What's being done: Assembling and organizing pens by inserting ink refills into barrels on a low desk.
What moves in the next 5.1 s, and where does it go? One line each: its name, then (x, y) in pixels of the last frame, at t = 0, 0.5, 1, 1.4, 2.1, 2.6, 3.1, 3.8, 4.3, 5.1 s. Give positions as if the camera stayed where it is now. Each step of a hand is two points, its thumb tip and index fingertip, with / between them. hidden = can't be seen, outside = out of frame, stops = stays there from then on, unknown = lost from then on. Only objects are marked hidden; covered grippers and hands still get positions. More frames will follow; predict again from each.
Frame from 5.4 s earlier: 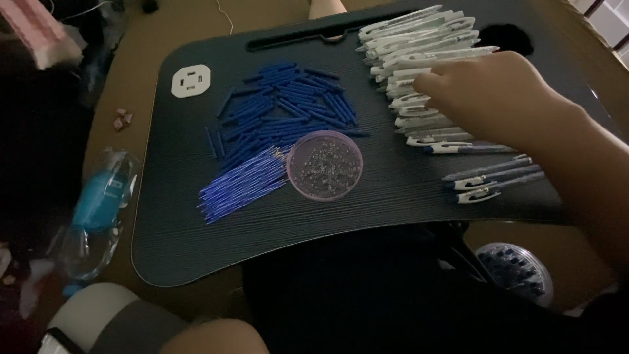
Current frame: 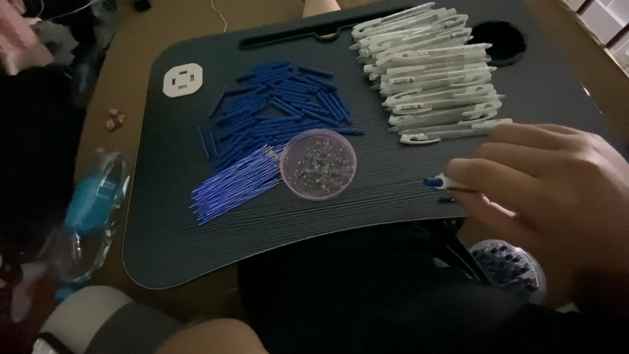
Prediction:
clear pen barrel with white clip: (472, 187) (475, 188) (453, 210) (426, 239) (405, 245) (411, 210) (495, 149) (479, 158) (473, 160) (410, 205)
blue pen plunger: hidden hidden hidden hidden (372, 249) (336, 220) (190, 166) (209, 164) (220, 156) (221, 154)
thin blue ink refill: hidden hidden hidden hidden hidden hidden (458, 143) (443, 154) (437, 156) (360, 212)
right hand: (465, 192)/(458, 181) (468, 190)/(459, 181) (454, 210)/(436, 195) (436, 250)/(407, 224) (412, 257)/(381, 237) (410, 219)/(362, 194) (509, 168)/(475, 134) (484, 172)/(457, 148) (483, 175)/(455, 148) (431, 213)/(382, 190)

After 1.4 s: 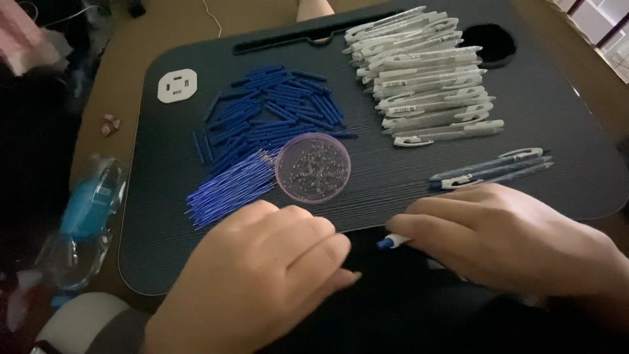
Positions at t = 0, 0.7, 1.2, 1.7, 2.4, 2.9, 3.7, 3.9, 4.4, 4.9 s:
clear pen barrel with white clip: (418, 239) (398, 245) (403, 210) (483, 150) (467, 159) (462, 161) (402, 206) (377, 227) (377, 183) (400, 133)
blue pen plunger: hidden (364, 249) (329, 221) (186, 172) (205, 169) (215, 162) stops
thin blue ink refill: hidden hidden hidden (447, 145) (433, 155) (427, 157) (354, 213) (338, 234) (294, 208) (229, 184)
left hand: (358, 284)/(346, 256) (367, 251)/(351, 245) (308, 230)/(298, 227) (163, 186)/(159, 208) (182, 183)/(198, 166) (188, 182)/(206, 162) (283, 218)/(285, 195) (332, 247)/(325, 234) (254, 232)/(248, 231) (190, 197)/(193, 202)
right hand: (428, 249)/(399, 225) (405, 257)/(375, 238) (402, 220)/(355, 196) (497, 168)/(463, 136) (473, 173)/(446, 150) (471, 175)/(444, 150) (424, 214)/(375, 192) (399, 242)/(348, 220) (402, 193)/(342, 178) (384, 163)/(343, 146)

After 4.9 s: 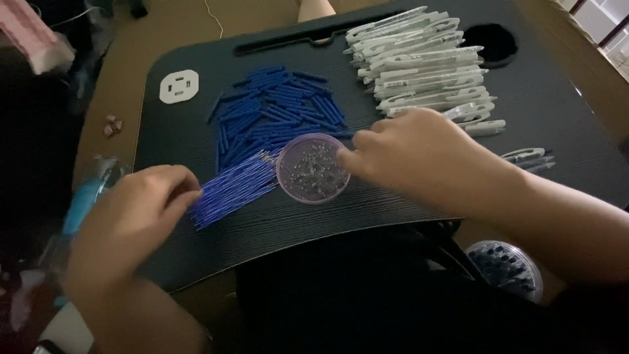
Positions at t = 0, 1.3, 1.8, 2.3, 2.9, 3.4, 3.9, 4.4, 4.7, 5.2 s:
clear pen barrel with white clip: (403, 133) (427, 87) (437, 86) (437, 86) hidden hidden hidden hidden hidden hidden
clear pen barrel with white clip: (521, 155) (521, 155) (471, 167) (481, 144) (415, 207) (401, 213) (386, 211) (371, 228) (395, 193) (452, 134)
blue pen plunger: hidden hidden hidden hidden (309, 211) (298, 228) (293, 230) (279, 255) (237, 222) (197, 147)
thin blue ink refill: hidden hidden hidden hidden hidden hidden hidden hidden (294, 208) (320, 122)
left hand: (192, 196)/(194, 202) (192, 198)/(197, 195) (192, 201)/(196, 195) (196, 198)/(194, 186) (312, 247)/(307, 222) (299, 236)/(295, 224) (295, 236)/(291, 227) (285, 256)/(278, 256) (200, 238)/(197, 252) (163, 163)/(161, 167)
right hand: (387, 162)/(346, 145) (433, 93)/(412, 77) (484, 179)/(456, 161) (474, 163)/(458, 145) (460, 222)/(479, 204) (450, 224)/(467, 211) (428, 214)/(428, 196) (420, 214)/(424, 212) (469, 177)/(470, 199) (515, 144)/(545, 141)

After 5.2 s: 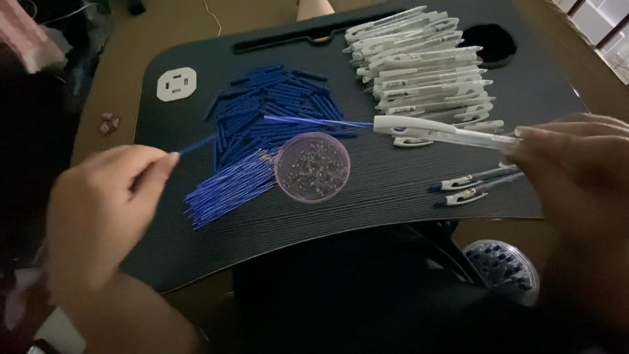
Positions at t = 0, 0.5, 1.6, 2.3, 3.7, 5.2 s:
clear pen barrel with white clip: (452, 134) (440, 138) (385, 185) (411, 151) (430, 147) (438, 145)
clear pen barrel with white clip: (479, 178) (479, 178) (479, 178) (479, 178) (479, 178) (468, 151)
blue pen plunger: (197, 146) (200, 160) (210, 160) (210, 160) (210, 160) hidden
thin blue ink refill: (319, 121) (314, 129) (294, 194) (245, 175) hidden hidden
left hand: (162, 161)/(159, 165) (179, 176)/(177, 180) (260, 211)/(274, 190) (207, 193)/(202, 198) (202, 208)/(200, 208) (201, 204)/(197, 202)
right hand: (514, 144)/(544, 141) (496, 149)/(519, 147) (433, 183)/(429, 178) (458, 154)/(461, 155) (460, 157)/(452, 142) (471, 165)/(453, 150)

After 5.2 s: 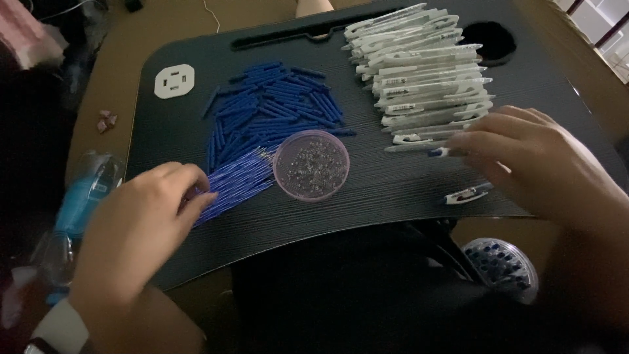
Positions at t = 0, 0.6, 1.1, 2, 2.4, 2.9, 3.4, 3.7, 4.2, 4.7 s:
clear pen barrel with white clip: (472, 149) (393, 241) (388, 243) (430, 179) (388, 150) (387, 79) (421, 60) (417, 66) (430, 55) hidden
blue pen plunger: (435, 152) (357, 248) (313, 212) (239, 151) (239, 150) (232, 148) (231, 147) (232, 147) (235, 149) (190, 147)
thin blue ink refill: hidden hidden hidden (293, 135) (293, 136) (286, 130) (285, 129) (286, 129) (292, 132) (271, 141)
left hand: (201, 202)/(197, 200) (336, 249)/(343, 238) (358, 253)/(335, 252) (214, 168)/(211, 163) (210, 164)/(209, 161) (204, 160)/(199, 162) (204, 161)/(201, 162) (206, 161)/(199, 167) (204, 164)/(204, 164) (162, 155)/(162, 160)
right hand: (474, 164)/(455, 149) (402, 255)/(373, 230) (404, 257)/(354, 220) (445, 196)/(399, 157) (410, 155)/(365, 137) (402, 84)/(363, 78) (430, 69)/(410, 60) (424, 64)/(405, 53) (361, 116)/(342, 92) (301, 128)/(302, 122)

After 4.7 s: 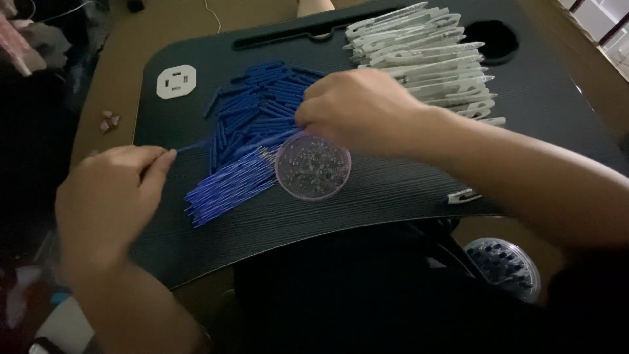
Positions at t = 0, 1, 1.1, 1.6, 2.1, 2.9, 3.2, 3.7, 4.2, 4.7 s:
clear pen barrel with white clip: (465, 196) (465, 196) (465, 196) (465, 196) (465, 196) (465, 196) (465, 196) (455, 200) (396, 240) (398, 229)
blue pen plunger: (193, 147) (206, 155) (206, 155) (206, 155) hidden hidden hidden hidden hidden hidden
thin blue ink refill: (273, 141) (250, 200) (255, 211) (250, 245) (224, 191) hidden hidden hidden hidden hidden
left hand: (165, 155)/(166, 159) (186, 180)/(196, 161) (189, 183)/(192, 153) (189, 184)/(188, 151) (193, 193)/(174, 188) (221, 223)/(194, 200) (212, 225)/(177, 202) (236, 200)/(195, 161) (354, 260)/(361, 231) (349, 246)/(346, 235)
right hand: (303, 128)/(304, 121) (276, 150)/(281, 148) (277, 165)/(275, 161) (282, 222)/(285, 223) (257, 192)/(256, 192) (384, 215)/(363, 194) (523, 209)/(496, 185) (448, 217)/(428, 198) (407, 259)/(372, 219) (389, 253)/(357, 229)

